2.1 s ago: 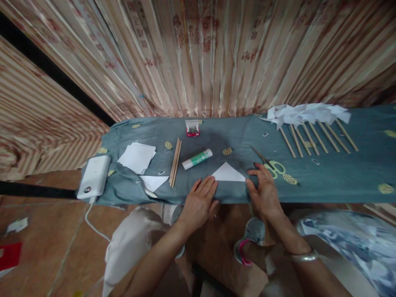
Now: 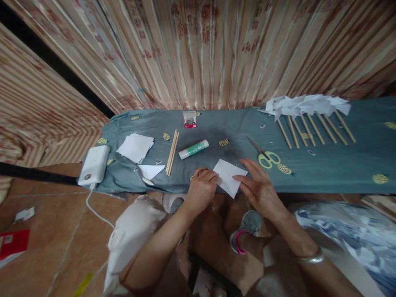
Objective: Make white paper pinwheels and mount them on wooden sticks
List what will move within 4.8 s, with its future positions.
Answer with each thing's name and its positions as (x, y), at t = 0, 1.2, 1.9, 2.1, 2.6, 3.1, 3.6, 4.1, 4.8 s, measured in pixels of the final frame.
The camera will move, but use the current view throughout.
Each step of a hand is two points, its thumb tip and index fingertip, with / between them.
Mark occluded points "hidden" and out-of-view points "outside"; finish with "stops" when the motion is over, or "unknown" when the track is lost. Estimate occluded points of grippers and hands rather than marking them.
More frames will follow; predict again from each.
creased white paper square: (230, 177) (227, 167) (227, 168) (224, 167) (224, 167) (224, 167) (224, 167) (226, 168) (226, 170)
left hand: (217, 181)/(220, 181) (223, 175)/(225, 175) (221, 174)/(224, 163) (231, 189)/(236, 173) (234, 191)/(233, 173) (234, 190)/(232, 172) (234, 190)/(232, 172) (232, 192)/(231, 173) (214, 194)/(218, 176)
right hand: (240, 183)/(232, 180) (241, 173)/(237, 173) (236, 167)/(236, 172) (235, 167)/(236, 172) (234, 166)/(237, 171) (234, 166)/(236, 171) (234, 166)/(236, 170) (234, 171)/(237, 166) (237, 172)/(240, 167)

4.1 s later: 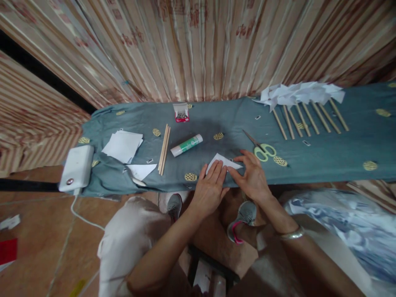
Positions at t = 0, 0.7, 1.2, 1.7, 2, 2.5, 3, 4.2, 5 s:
creased white paper square: (221, 163) (221, 166) (220, 166) (221, 167) (218, 156) (195, 166) (195, 171) (189, 135) (196, 137)
green-handled scissors: (259, 148) (259, 148) (259, 148) (259, 148) (259, 148) (259, 148) (259, 148) (230, 162) (221, 178)
left hand: (228, 187)/(226, 168) (210, 191)/(213, 172) (202, 195)/(203, 177) (203, 198)/(202, 178) (196, 187)/(193, 170) (182, 171)/(184, 167) (183, 173)/(186, 175) (173, 139)/(176, 147) (184, 140)/(183, 147)
right hand: (229, 167)/(233, 161) (233, 167)/(236, 162) (245, 168)/(238, 164) (230, 169)/(232, 166) (229, 169)/(230, 168) (207, 174)/(204, 172) (204, 177)/(202, 176) (232, 170)/(231, 162) (217, 193)/(208, 177)

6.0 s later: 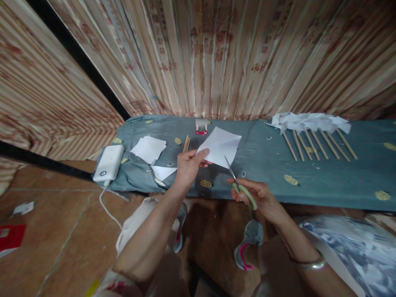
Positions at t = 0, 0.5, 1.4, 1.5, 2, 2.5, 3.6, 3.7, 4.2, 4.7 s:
creased white paper square: (220, 147) (219, 147) (222, 149) (222, 150) (224, 151) (225, 152) (225, 152) (225, 153) (229, 164) (239, 181)
green-handled scissors: (238, 184) (237, 183) (238, 183) (238, 183) (239, 183) (239, 183) (239, 183) (237, 183) (263, 171) (264, 174)
left hand: (212, 149)/(209, 155) (212, 149)/(209, 155) (215, 151)/(212, 157) (215, 151)/(212, 157) (217, 152)/(213, 158) (218, 154)/(214, 159) (218, 154)/(214, 159) (216, 153)/(213, 159) (220, 163)/(215, 164) (236, 174)/(230, 177)
right hand: (237, 194)/(225, 184) (235, 194)/(225, 184) (235, 194)/(228, 183) (235, 193)/(228, 183) (236, 193)/(229, 182) (236, 193)/(229, 183) (234, 193)/(229, 183) (233, 195)/(227, 184) (253, 179)/(251, 169) (250, 185)/(249, 169)

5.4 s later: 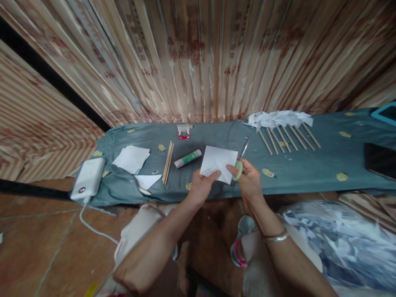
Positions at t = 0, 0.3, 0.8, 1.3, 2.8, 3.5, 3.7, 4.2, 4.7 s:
creased white paper square: (219, 163) (215, 161) (205, 151) (207, 152) (209, 155) (212, 157) (212, 156) (212, 157) (209, 155)
green-handled scissors: (239, 161) (237, 166) (224, 188) stops
left hand: (223, 171)/(220, 167) (218, 164)/(213, 163) (208, 154)/(204, 153) (209, 156)/(206, 155) (211, 163)/(208, 161) stops
right hand: (226, 165)/(231, 159) (225, 171)/(227, 164) (219, 199)/(214, 191) (219, 200)/(215, 192) (220, 197)/(217, 190) (220, 196)/(217, 189) (219, 196)/(218, 190) (220, 195)/(218, 190) (217, 198)/(216, 191)

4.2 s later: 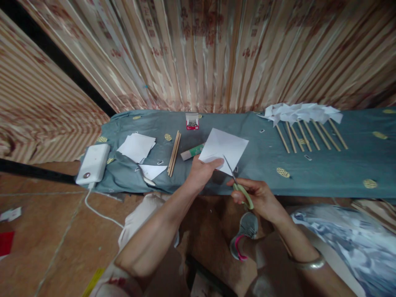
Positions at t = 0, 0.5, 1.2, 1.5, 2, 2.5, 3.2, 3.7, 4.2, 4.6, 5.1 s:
creased white paper square: (224, 151) (221, 149) (224, 149) (234, 163) (235, 164) (239, 161) (226, 152) (204, 136) (211, 136) (214, 137) (214, 137)
green-handled scissors: (237, 184) (235, 186) (264, 156) (265, 148) (255, 151) (262, 149) (252, 145) (225, 175) stops
left hand: (224, 160)/(219, 157) (222, 158)/(218, 155) (224, 157)/(219, 151) (227, 169)/(228, 168) (230, 170)/(229, 171) (220, 167)/(219, 173) (224, 149)/(222, 149) (199, 135)/(199, 135) (206, 135)/(206, 137) stops
right hand: (231, 194)/(227, 187) (228, 197)/(225, 188) (258, 156)/(250, 154) (250, 153)/(249, 146) (239, 158)/(243, 150) (246, 154)/(250, 148) (235, 145)/(238, 143) (218, 183)/(215, 176) stops

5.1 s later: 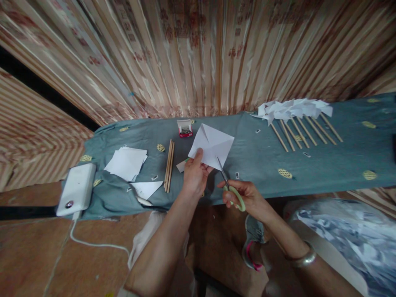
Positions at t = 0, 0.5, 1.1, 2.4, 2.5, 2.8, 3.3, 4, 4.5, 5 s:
creased white paper square: (212, 146) (210, 146) (211, 148) (213, 149) (213, 149) (213, 150) (213, 150) (211, 156) (232, 174) (231, 159)
green-handled scissors: (229, 186) (228, 185) (227, 186) (227, 183) (227, 183) (227, 183) (227, 184) (253, 176) (262, 163) (259, 160)
left hand: (202, 148)/(205, 148) (203, 148)/(204, 148) (202, 149)/(203, 149) (205, 150)/(206, 151) (205, 151)/(207, 151) (206, 150)/(207, 151) (204, 151)/(207, 151) (203, 153)/(205, 155) (229, 166)/(226, 172) (238, 168)/(235, 161)
right hand: (222, 197)/(219, 190) (221, 199)/(219, 190) (218, 197)/(218, 191) (217, 195)/(218, 189) (218, 195)/(218, 189) (217, 195)/(219, 189) (217, 195)/(219, 190) (244, 182)/(241, 179) (247, 171)/(249, 162) (242, 163)/(247, 159)

